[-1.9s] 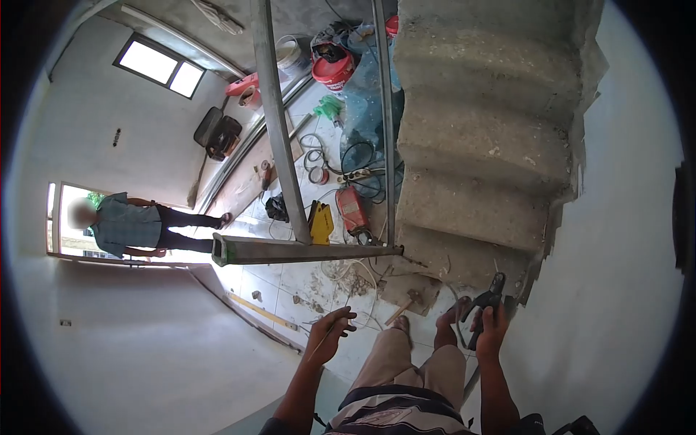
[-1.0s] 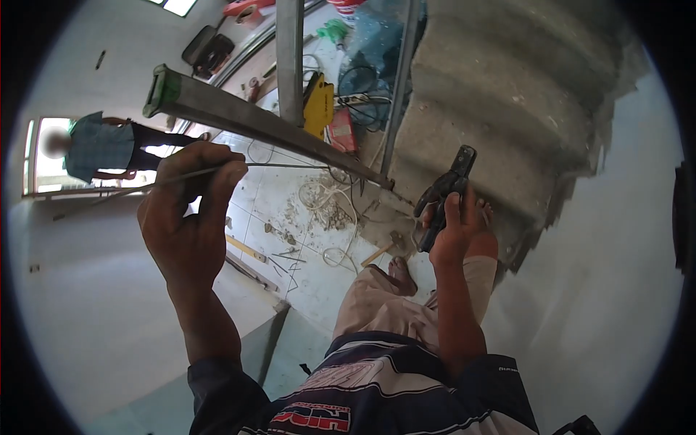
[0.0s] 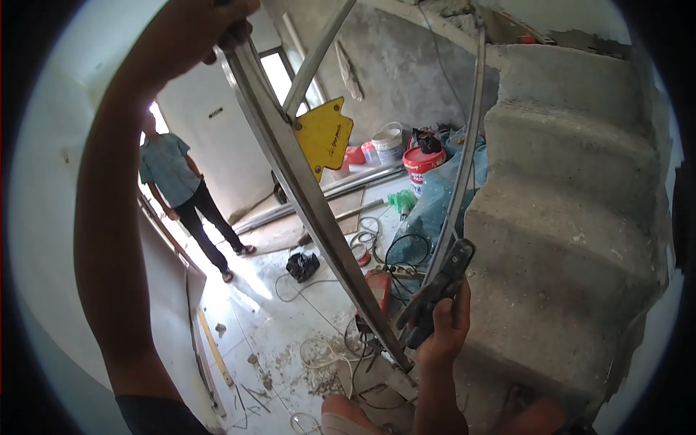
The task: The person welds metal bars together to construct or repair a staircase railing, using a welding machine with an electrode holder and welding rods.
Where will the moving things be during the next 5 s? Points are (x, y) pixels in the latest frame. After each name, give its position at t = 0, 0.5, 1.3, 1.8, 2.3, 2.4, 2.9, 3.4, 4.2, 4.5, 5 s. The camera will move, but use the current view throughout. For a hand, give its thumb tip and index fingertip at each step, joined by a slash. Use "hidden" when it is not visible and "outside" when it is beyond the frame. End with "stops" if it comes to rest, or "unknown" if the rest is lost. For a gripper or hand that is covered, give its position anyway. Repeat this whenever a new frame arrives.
black electrode holder: (439, 290) (371, 284) (340, 226) (326, 211) (320, 208) (320, 208) (353, 233) (321, 207) (316, 206) (331, 212) (319, 202)
thin welding rod: (224, 5) outside outside outside outside stops
right hand: (446, 297)/(453, 266) (323, 324)/(400, 253) (283, 272)/(364, 201) (274, 259)/(346, 194) (269, 259)/(337, 199) (272, 258)/(334, 202) (271, 279)/(350, 205) (266, 258)/(340, 194) (266, 259)/(335, 192) (270, 261)/(347, 196) (268, 251)/(337, 188)

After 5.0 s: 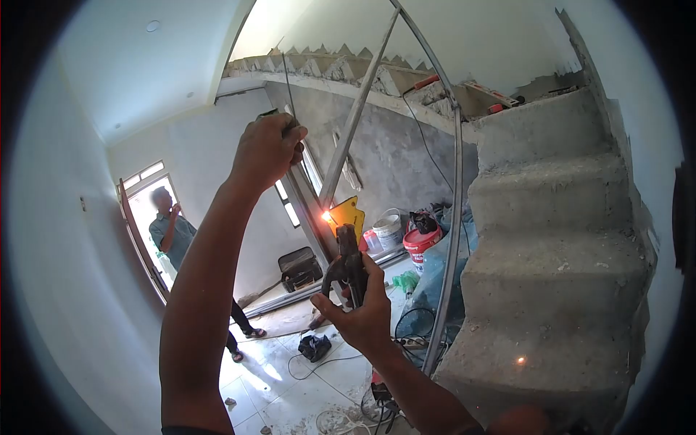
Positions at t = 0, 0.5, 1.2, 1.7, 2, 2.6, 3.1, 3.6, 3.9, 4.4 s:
black electrode holder: (349, 266) (351, 267) (347, 262) (346, 263) (351, 263) (345, 259) (343, 259) (356, 263) (364, 260) (347, 258)
right hand: (315, 300)/(360, 257) (317, 300)/(359, 256) (314, 298)/(359, 254) (316, 297)/(358, 254) (317, 299)/(365, 253) (314, 295)/(358, 252) (316, 293)/(361, 247) (342, 276)/(360, 250) (326, 295)/(368, 251) (315, 292)/(357, 251)

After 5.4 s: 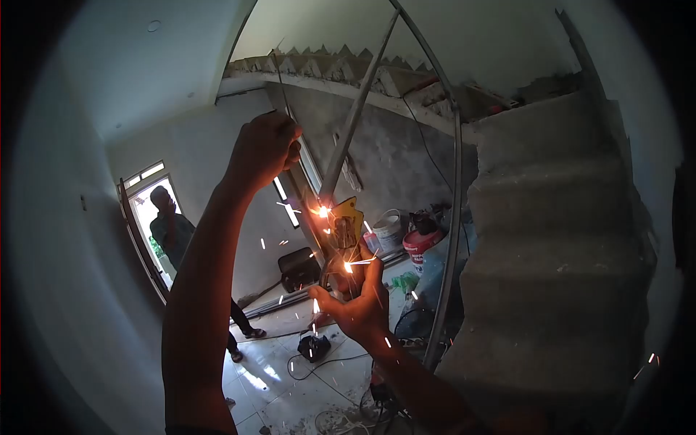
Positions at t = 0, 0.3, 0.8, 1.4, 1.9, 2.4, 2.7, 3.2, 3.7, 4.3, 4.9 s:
black electrode holder: (346, 259) (344, 256) (342, 255) (346, 255) (344, 253) (341, 252) (339, 253) (341, 251) (417, 301) (465, 330) (513, 340)
thin welding rod: (288, 111) (288, 110) (290, 111) (289, 112) (289, 110) (290, 110) (290, 112) (287, 108) (225, 226) (194, 332) (317, 374)
dark welding cable: hidden hidden hidden hidden hidden hidden hidden hidden hidden (439, 408) (452, 391)
left hand: (295, 128)/(295, 140) (298, 130)/(294, 143) (298, 129)/(293, 141) (301, 131)/(296, 141) (299, 131)/(296, 141) (299, 129)/(295, 136) (300, 131)/(297, 142) (297, 128)/(294, 140) (265, 119)/(265, 125) (166, 321)/(170, 313) (297, 369)/(302, 368)
right hand: (314, 292)/(359, 249) (311, 291)/(355, 249) (310, 289)/(354, 246) (313, 288)/(350, 252) (309, 288)/(355, 245) (312, 284)/(347, 246) (310, 285)/(344, 248) (308, 285)/(349, 244) (315, 285)/(344, 249) (448, 345)/(471, 336) (513, 323)/(517, 330)

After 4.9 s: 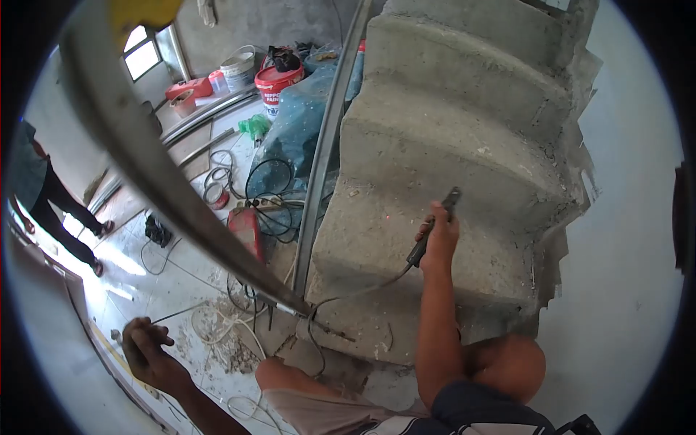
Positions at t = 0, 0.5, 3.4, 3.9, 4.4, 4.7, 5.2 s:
black electrode holder: (433, 228) (389, 324) hidden hidden hidden (98, 300) hidden
thin welding rod: hidden hidden hidden hidden (225, 109) (215, 128) (185, 198)
dark welding cable: (353, 294) (276, 406) hidden hidden (191, 211) (149, 240) hidden
left hand: (132, 326)/(138, 317) (174, 347)/(177, 329) unknown
right hand: (435, 204)/(436, 213) (368, 337)/(386, 313) unknown

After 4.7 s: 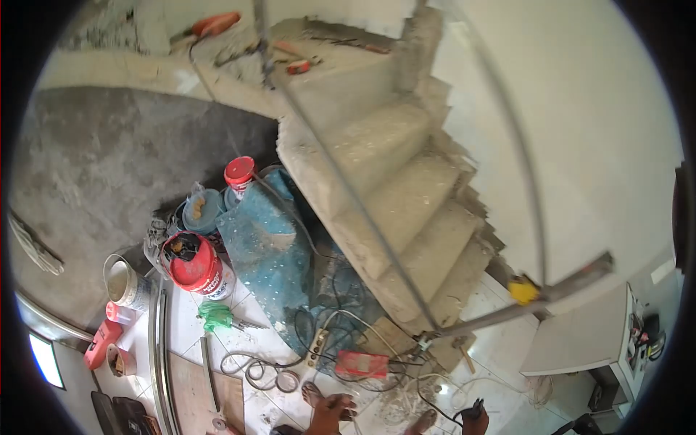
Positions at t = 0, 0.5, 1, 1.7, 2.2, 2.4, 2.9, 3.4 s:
black electrode holder: (475, 411) (643, 349) (647, 319) (610, 341) (581, 347) (575, 356) (662, 266) (667, 182)
thin welding rod: hidden (643, 332) (645, 310) (605, 335) (569, 347) (565, 353) (664, 251) hidden
thin welding rod: (317, 352) (423, 362) (517, 353) (455, 427) outside outside outside hidden
dark welding cable: (424, 397) (562, 392) (571, 357) (488, 432) (477, 422) outside hidden hidden
left hand: (346, 401)/(350, 393) (507, 411)/(506, 413) (537, 362)/(515, 357) outside outside outside unknown
right hand: (466, 412)/(467, 408) (643, 340)/(643, 336) (650, 308)/(649, 310) (609, 332)/(607, 331) (573, 345)/(575, 343) (571, 351)/(572, 348) (665, 258)/(663, 252) (668, 175)/(668, 169)

